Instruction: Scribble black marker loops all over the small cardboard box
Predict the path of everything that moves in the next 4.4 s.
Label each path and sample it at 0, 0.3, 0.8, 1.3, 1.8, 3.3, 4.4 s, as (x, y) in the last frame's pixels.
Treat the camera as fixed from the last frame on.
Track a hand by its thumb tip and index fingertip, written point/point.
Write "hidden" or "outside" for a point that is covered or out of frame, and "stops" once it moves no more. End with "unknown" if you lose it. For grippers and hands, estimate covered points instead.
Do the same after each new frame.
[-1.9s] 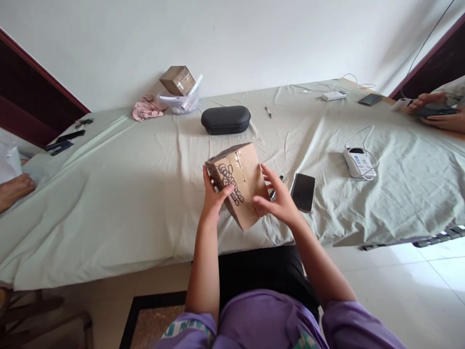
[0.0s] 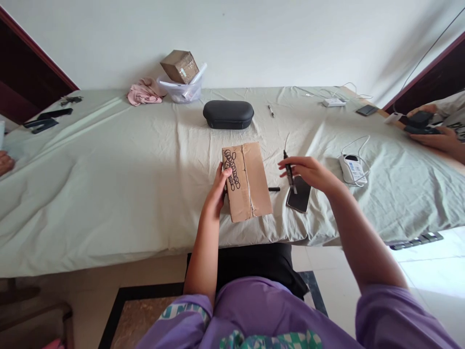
black marker pen: (289, 172) (269, 151) (256, 148) (252, 151) (307, 170) (282, 192) (278, 184)
black marker cap: (274, 189) (274, 189) (274, 189) (274, 189) (274, 189) (274, 189) (284, 172)
right hand: (286, 170)/(278, 169) (254, 148)/(264, 145) (238, 145)/(238, 149) (236, 145)/(241, 151) (295, 164)/(296, 161) (288, 196)/(279, 191) (283, 175)/(278, 178)

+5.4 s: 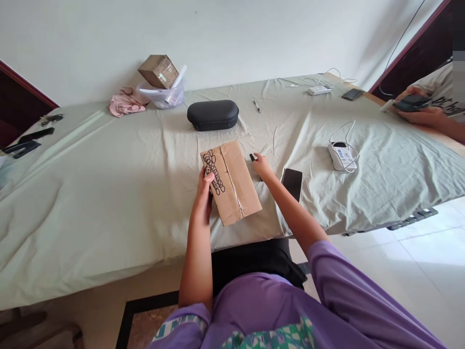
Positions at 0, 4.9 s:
small cardboard box with black scribbled loops: (231, 182) (250, 182)
right hand: (250, 157)/(248, 152) (255, 213)/(251, 193)

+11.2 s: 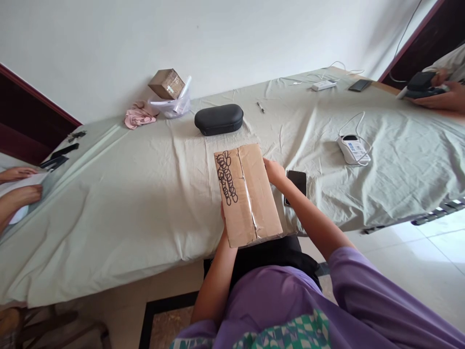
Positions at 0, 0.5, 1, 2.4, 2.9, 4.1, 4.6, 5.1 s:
small cardboard box with black scribbled loops: (247, 195) (251, 193) hidden hidden (239, 185) (249, 185) (248, 186) (237, 184)
black marker pen: hidden (287, 174) (318, 139) (298, 148) (282, 179) hidden hidden (276, 167)
black marker cap: hidden hidden hidden hidden (261, 170) hidden hidden (279, 149)
right hand: (260, 166)/(258, 167) (281, 181)/(273, 168) (290, 121)/(294, 127) (274, 138)/(281, 141) (283, 181)/(280, 175) (269, 176)/(266, 174) (265, 169)/(265, 168) (278, 151)/(276, 153)

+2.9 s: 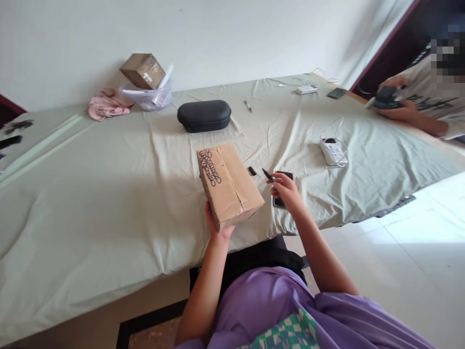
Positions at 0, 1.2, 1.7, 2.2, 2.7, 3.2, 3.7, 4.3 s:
small cardboard box with black scribbled loops: (229, 186) (239, 186) (238, 186) (226, 185) stops
black marker pen: (272, 179) hidden hidden (266, 167) (259, 172) (263, 167) (263, 169) (263, 174)
black marker cap: (251, 171) hidden hidden (271, 149) (270, 153) (273, 151) (276, 155) (273, 163)
left hand: (210, 200)/(221, 189) (218, 196)/(230, 187) (217, 196)/(230, 188) (210, 198)/(221, 190) stops
right hand: (273, 181)/(270, 176) (259, 177)/(256, 174) (254, 168)/(254, 168) (269, 151)/(267, 153) (268, 155)/(262, 154) (270, 153)/(263, 157) (276, 150)/(265, 160) (278, 149)/(258, 165)

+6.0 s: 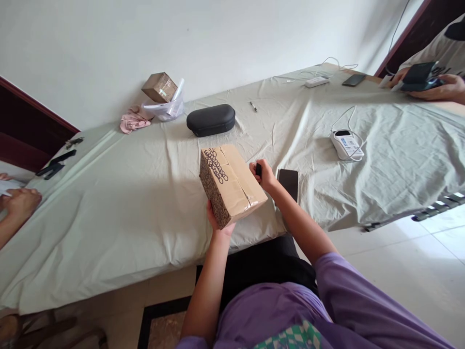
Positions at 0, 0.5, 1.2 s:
right hand: (254, 159)/(257, 172) (240, 179)/(242, 177) (273, 192)/(294, 177)

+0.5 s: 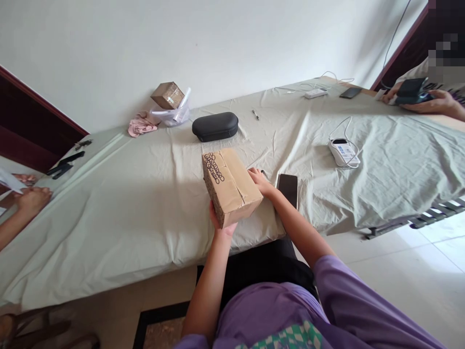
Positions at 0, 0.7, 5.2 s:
small cardboard box with black scribbled loops: (231, 186) (236, 184) (220, 164)
left hand: (212, 197)/(225, 189) (216, 198)/(229, 189) (194, 179)/(210, 171)
right hand: (242, 182)/(243, 180) (273, 195)/(293, 182) (227, 195)/(268, 150)

